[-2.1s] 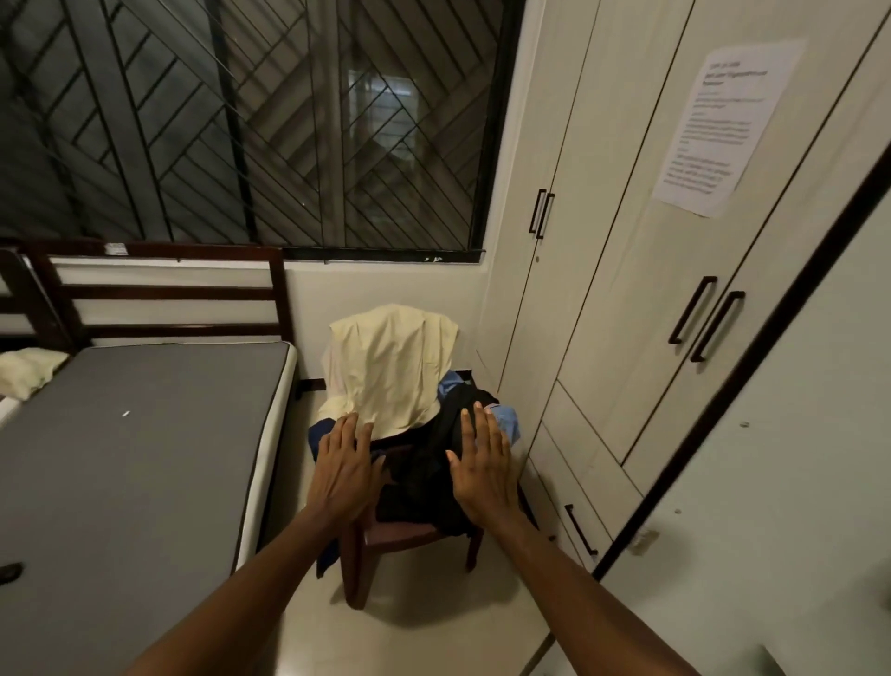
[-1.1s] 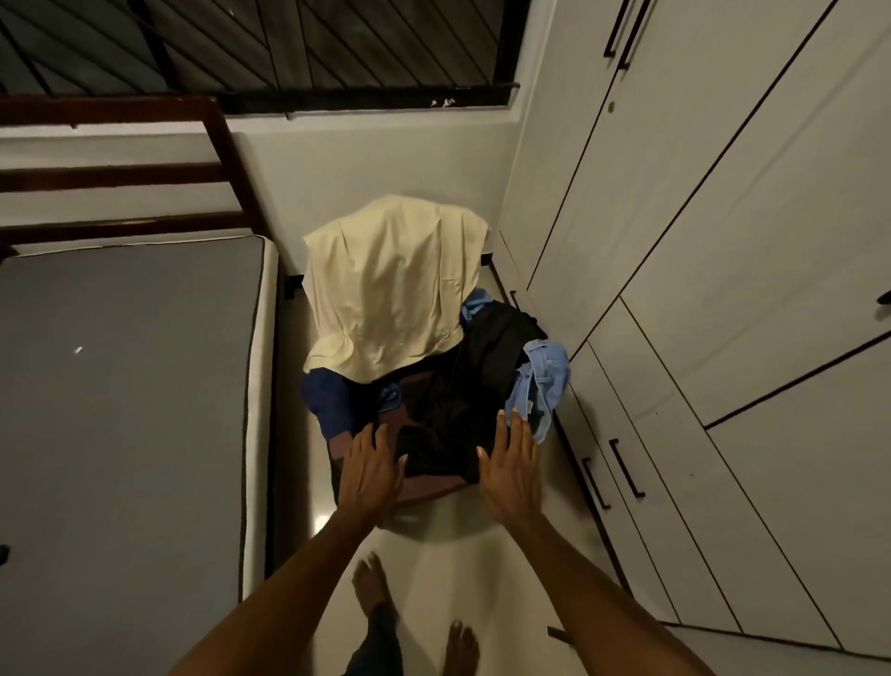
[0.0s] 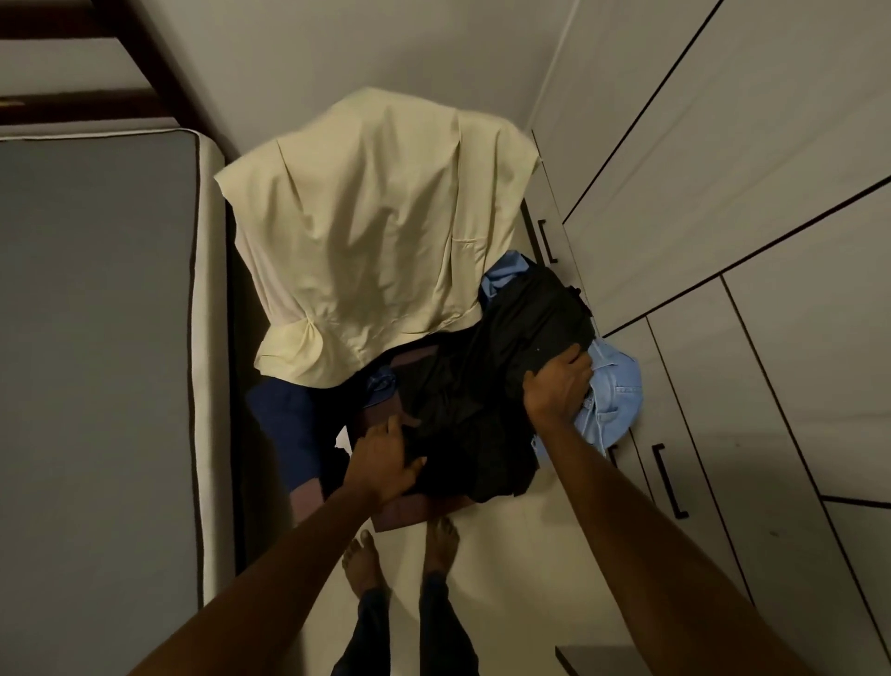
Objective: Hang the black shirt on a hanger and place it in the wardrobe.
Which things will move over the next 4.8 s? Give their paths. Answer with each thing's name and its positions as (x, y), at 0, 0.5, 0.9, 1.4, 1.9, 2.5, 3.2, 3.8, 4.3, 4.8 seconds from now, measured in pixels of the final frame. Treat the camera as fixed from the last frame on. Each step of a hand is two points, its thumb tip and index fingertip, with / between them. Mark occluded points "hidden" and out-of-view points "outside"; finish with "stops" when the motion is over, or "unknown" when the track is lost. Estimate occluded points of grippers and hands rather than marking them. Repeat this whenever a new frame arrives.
black button-up shirt: (498, 376) (500, 373) (499, 361) (464, 400) (477, 396) (475, 441) (432, 464) (432, 570) (489, 673) outside
left hand: (426, 459)/(405, 424) (468, 394)/(438, 379) (491, 328)/(492, 345) (465, 403)/(476, 379) (454, 492)/(460, 478) (482, 376)/(491, 391) (287, 442)/(275, 492) (223, 571)/(296, 514) outside unknown
right hand: (533, 376)/(574, 355) (544, 354)/(536, 340) (514, 413)/(491, 367) (528, 405)/(505, 391) (509, 406)/(502, 376) (528, 451)/(518, 432) (561, 525)/(595, 480) outside outside unknown

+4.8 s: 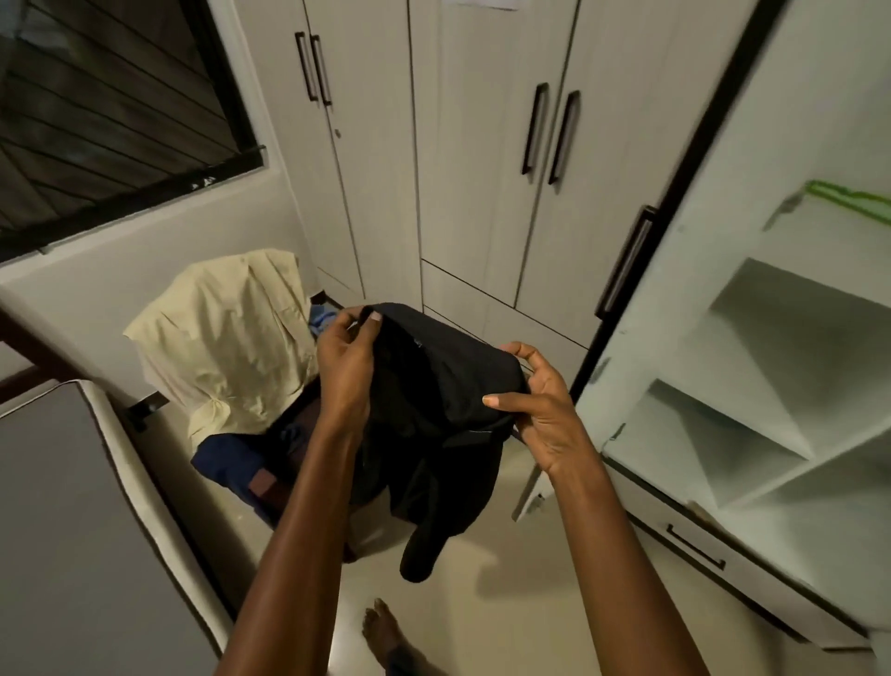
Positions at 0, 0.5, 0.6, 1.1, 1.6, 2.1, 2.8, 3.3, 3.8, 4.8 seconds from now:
black button-up shirt: (432, 432) (621, 554) (656, 555) (844, 463) (882, 401) outside outside outside outside outside
left hand: (384, 317)/(390, 316) (588, 385)/(597, 383) (629, 391)/(639, 386) (815, 328)/(824, 341) outside outside outside outside/(874, 231) outside/(855, 211) (882, 237)/(875, 239)
right hand: (490, 411)/(504, 358) (715, 450)/(705, 445) (776, 451)/(767, 448) outside outside outside outside outside outside outside

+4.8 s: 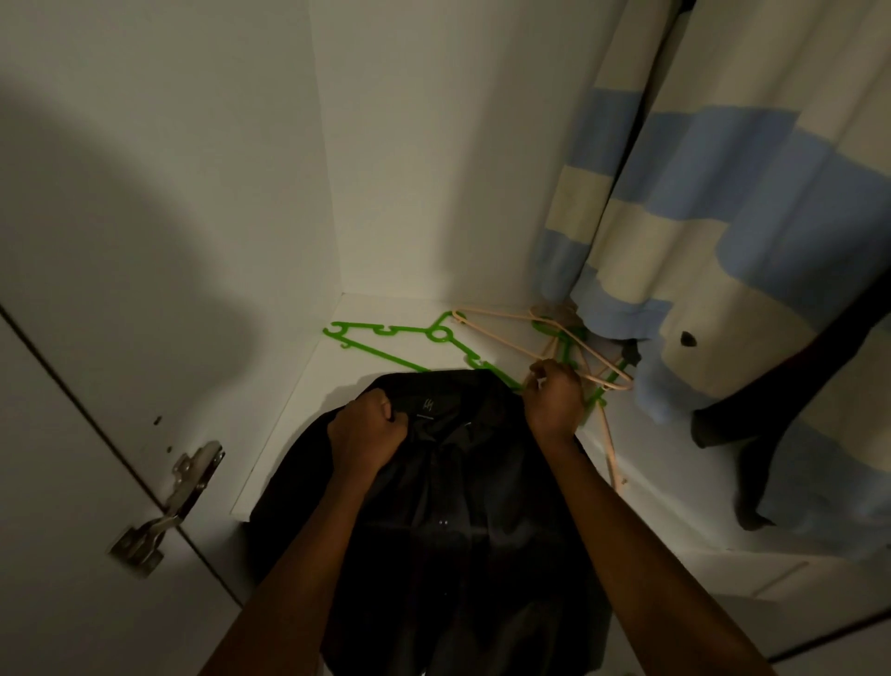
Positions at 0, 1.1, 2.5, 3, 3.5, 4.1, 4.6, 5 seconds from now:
black button-up shirt: (445, 530) (459, 513) (439, 515) (448, 515) (435, 519) (437, 521) (436, 527) (444, 516)
peach plastic hanger: (543, 342) (507, 336) (392, 313) (409, 354) (410, 360) (426, 389) (423, 392) (457, 380)
left hand: (394, 413)/(385, 423) (391, 406)/(379, 412) (367, 390)/(361, 375) (362, 385)/(345, 366) (366, 387)/(363, 388) (372, 383)/(356, 384) (372, 385)/(362, 380) (380, 384)/(372, 382)
right hand: (538, 381)/(534, 373) (562, 335)/(549, 330) (441, 357)/(432, 345) (470, 374)/(459, 374) (468, 399)/(445, 381) (476, 397)/(474, 398) (458, 363)/(450, 358) (501, 351)/(492, 342)

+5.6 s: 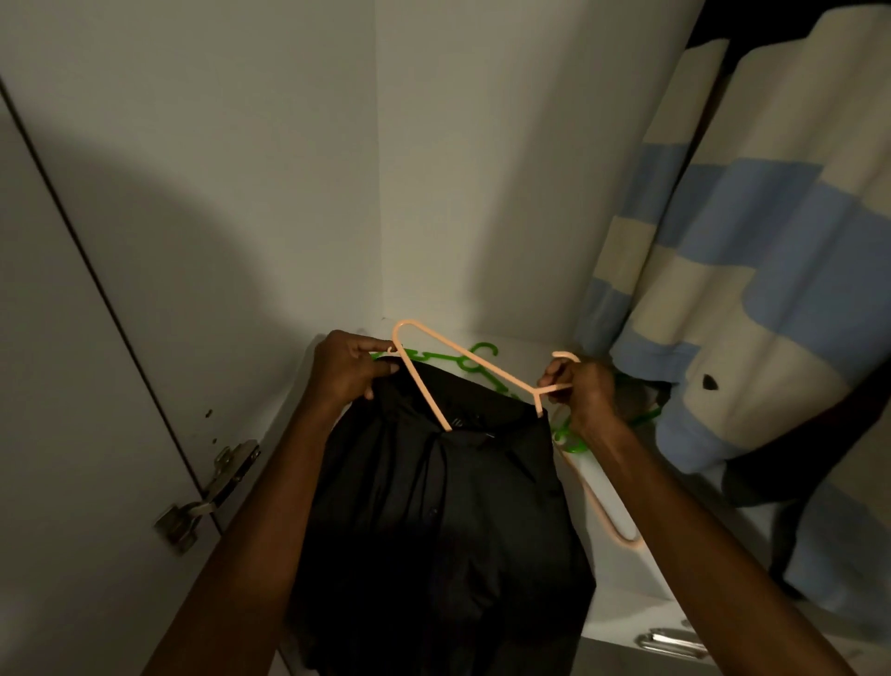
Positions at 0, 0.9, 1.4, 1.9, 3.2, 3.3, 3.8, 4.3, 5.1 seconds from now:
black button-up shirt: (445, 530) (446, 528) (456, 537) (455, 552) (469, 549) (469, 552) (473, 547) (470, 542) (467, 567)
peach plastic hanger: (494, 404) (506, 398) (496, 402) (479, 407) (484, 369) (478, 369) (479, 367) (473, 369) (472, 416)
left hand: (396, 368)/(396, 348) (376, 350)/(398, 344) (423, 364)/(435, 365) (424, 395)/(407, 406) (414, 383)/(426, 372) (411, 379)/(437, 372) (401, 356)/(418, 347) (401, 354)/(415, 347) (440, 454)/(440, 472)
right hand: (562, 383)/(551, 374) (560, 372)/(545, 374) (518, 360)/(502, 366) (494, 364)/(480, 370) (553, 410)/(546, 378) (552, 409)/(543, 375) (535, 382)/(543, 379) (558, 373)/(561, 396) (529, 412)/(543, 415)

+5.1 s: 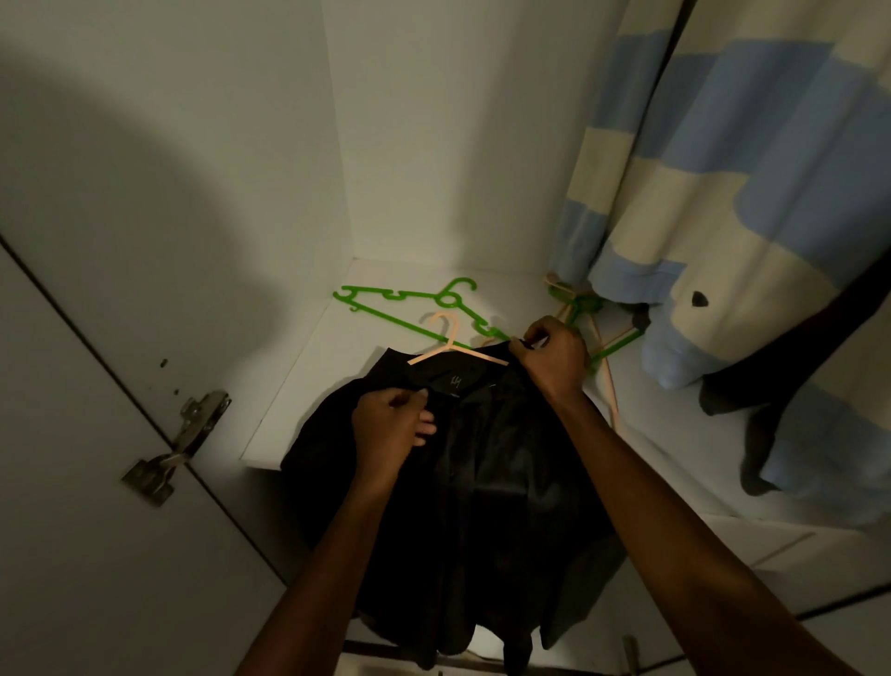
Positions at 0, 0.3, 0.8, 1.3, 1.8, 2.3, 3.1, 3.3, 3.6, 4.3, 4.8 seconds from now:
left hand: (423, 391)/(424, 409) (436, 386)/(422, 392) (416, 375)/(410, 377) (422, 385)/(420, 391) (437, 386)/(419, 381) (450, 379)/(432, 384) (447, 384)/(438, 383) (447, 388)/(441, 384) (442, 390)/(438, 387) stops
right hand: (511, 344)/(526, 346) (551, 358)/(550, 381) (498, 383)/(498, 386) (495, 381)/(497, 388) (486, 392)/(504, 390) (470, 395)/(486, 399) (459, 391)/(461, 397) (462, 397)/(458, 401) (458, 398)/(452, 401) (448, 382)/(442, 394) (443, 397)/(442, 393)

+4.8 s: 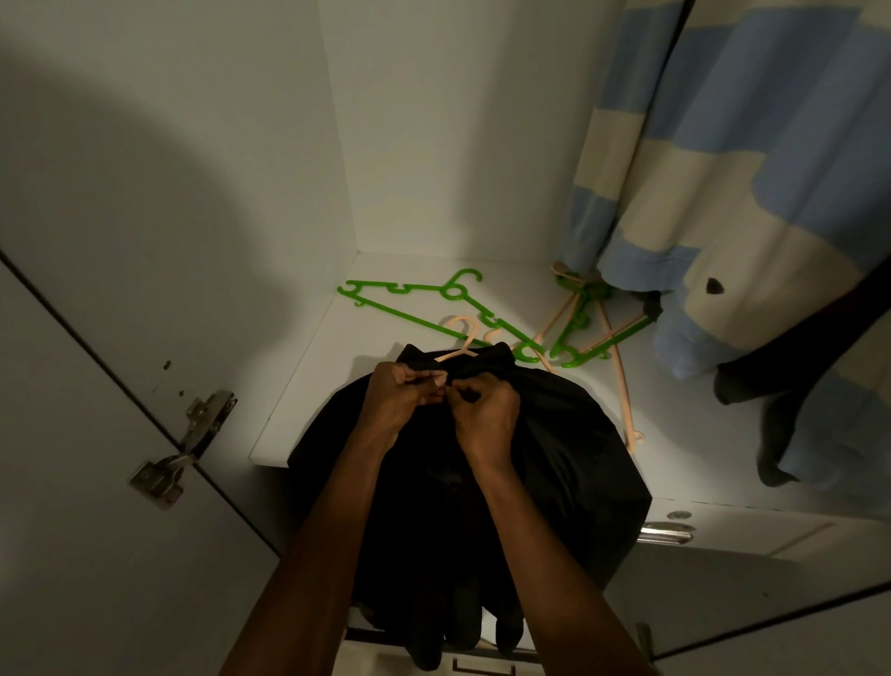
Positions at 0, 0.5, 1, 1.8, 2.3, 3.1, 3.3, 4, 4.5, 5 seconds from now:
left hand: (443, 381)/(444, 377) (452, 380)/(448, 375) (444, 395)/(441, 381) (443, 389)/(445, 375) (447, 386)/(444, 375) (441, 385)/(442, 381) (437, 389)/(441, 384) (437, 391)/(438, 391) (432, 400)/(438, 397) (431, 399)/(437, 396)

